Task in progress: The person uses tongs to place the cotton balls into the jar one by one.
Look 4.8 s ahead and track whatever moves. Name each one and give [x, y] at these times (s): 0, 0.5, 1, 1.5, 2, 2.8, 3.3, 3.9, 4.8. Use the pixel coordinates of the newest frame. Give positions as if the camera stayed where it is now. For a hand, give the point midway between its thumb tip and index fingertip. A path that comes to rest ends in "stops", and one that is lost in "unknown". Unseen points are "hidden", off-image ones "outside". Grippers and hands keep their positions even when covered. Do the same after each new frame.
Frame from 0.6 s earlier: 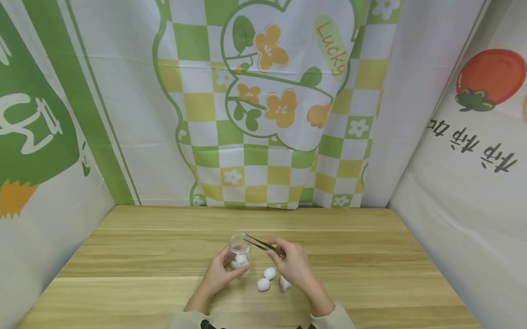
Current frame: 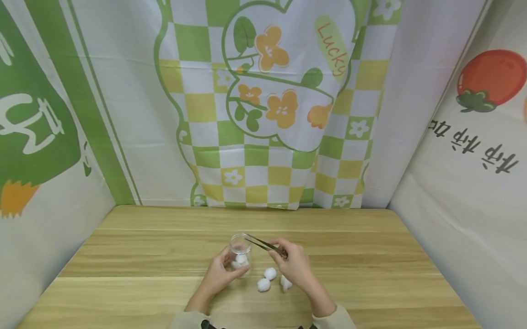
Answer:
metal tweezers: [266, 244] [271, 242] [277, 243] [281, 247] [287, 253] [296, 259] [302, 263] [305, 266] [315, 271]
right hand: [262, 247] [267, 244] [271, 244] [276, 248] [282, 254] [291, 259] [297, 263] [301, 266] [310, 270]

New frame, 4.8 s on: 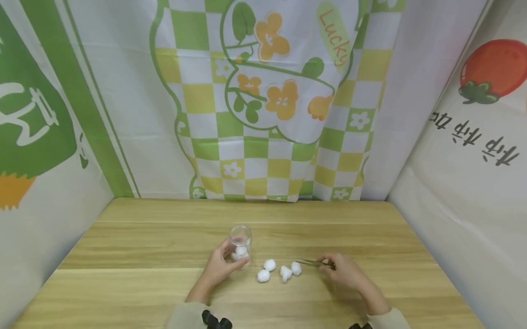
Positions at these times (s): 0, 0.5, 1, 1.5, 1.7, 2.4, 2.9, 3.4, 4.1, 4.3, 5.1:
metal tweezers: [315, 263] [314, 264] [313, 267] [313, 267] [312, 267] [310, 260] [309, 253] [306, 246] [297, 239] [294, 237] [281, 232]
white cotton ball: [296, 269] [296, 269] [296, 269] [296, 268] [295, 268] [293, 263] [291, 256] [288, 247] [278, 238] [274, 234] [261, 228]
right hand: [309, 262] [309, 264] [308, 266] [307, 267] [307, 267] [305, 260] [304, 253] [301, 247] [292, 240] [289, 239] [277, 236]

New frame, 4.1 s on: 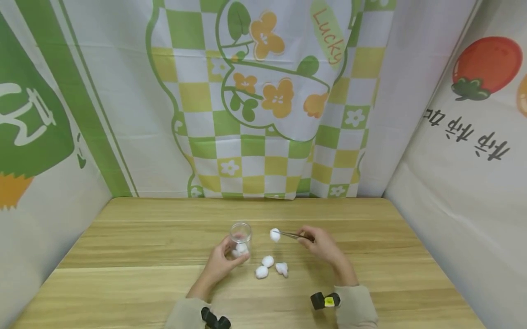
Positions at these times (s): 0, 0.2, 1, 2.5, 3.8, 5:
metal tweezers: [294, 236] [291, 233] [278, 229] [265, 235] [279, 234] [285, 245]
white cotton ball: [275, 235] [271, 231] [259, 225] [245, 229] [243, 249] [243, 249]
right hand: [289, 237] [287, 235] [274, 232] [261, 237] [274, 236] [280, 245]

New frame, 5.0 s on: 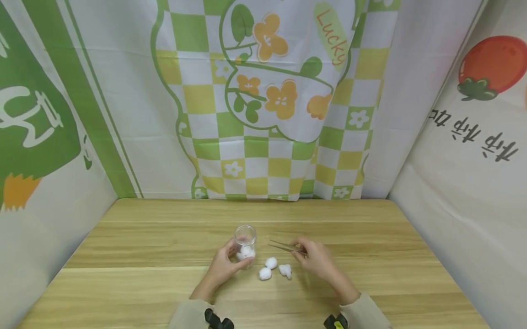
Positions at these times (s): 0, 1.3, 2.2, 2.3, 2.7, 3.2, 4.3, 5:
metal tweezers: [288, 247] [289, 259] [287, 262] [287, 262] [286, 263] [286, 258] [286, 249] [284, 241]
white cotton ball: [271, 262] [271, 262] [270, 263] [270, 264] [270, 265] [269, 259] [268, 248] [265, 239]
right hand: [283, 246] [285, 258] [285, 262] [284, 262] [284, 262] [284, 257] [283, 250] [281, 242]

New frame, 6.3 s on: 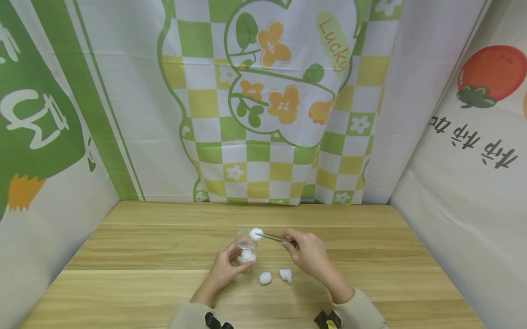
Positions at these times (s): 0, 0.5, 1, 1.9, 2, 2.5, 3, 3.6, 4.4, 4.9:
metal tweezers: [276, 239] [272, 239] [268, 241] [272, 242] [273, 242] [277, 246] [278, 254] [279, 260] [283, 269] [282, 272]
white cotton ball: [256, 234] [252, 235] [248, 239] [251, 253] stops
right hand: [274, 240] [270, 240] [266, 242] [269, 244] [271, 244] [274, 247] [274, 255] [276, 260] [279, 269] [280, 272]

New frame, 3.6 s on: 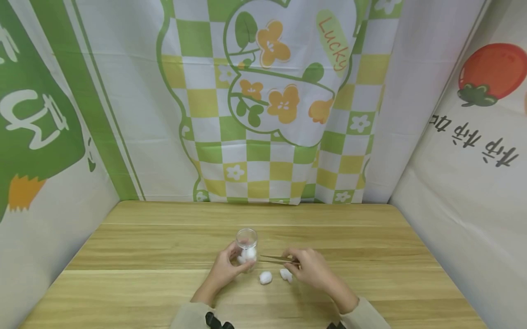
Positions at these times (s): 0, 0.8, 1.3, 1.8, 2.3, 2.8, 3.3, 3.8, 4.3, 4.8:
metal tweezers: [279, 260] [283, 268] [283, 272] [282, 273] [281, 274] [279, 274] [280, 271] [282, 265] [283, 258] [284, 253]
white cotton ball: [265, 277] [265, 277] [265, 277] [265, 277] [265, 278] [264, 279] [266, 276] [266, 266] [265, 259] [266, 253]
right hand: [276, 260] [279, 268] [280, 271] [280, 273] [278, 274] [277, 274] [279, 270] [280, 263] [281, 258] [282, 253]

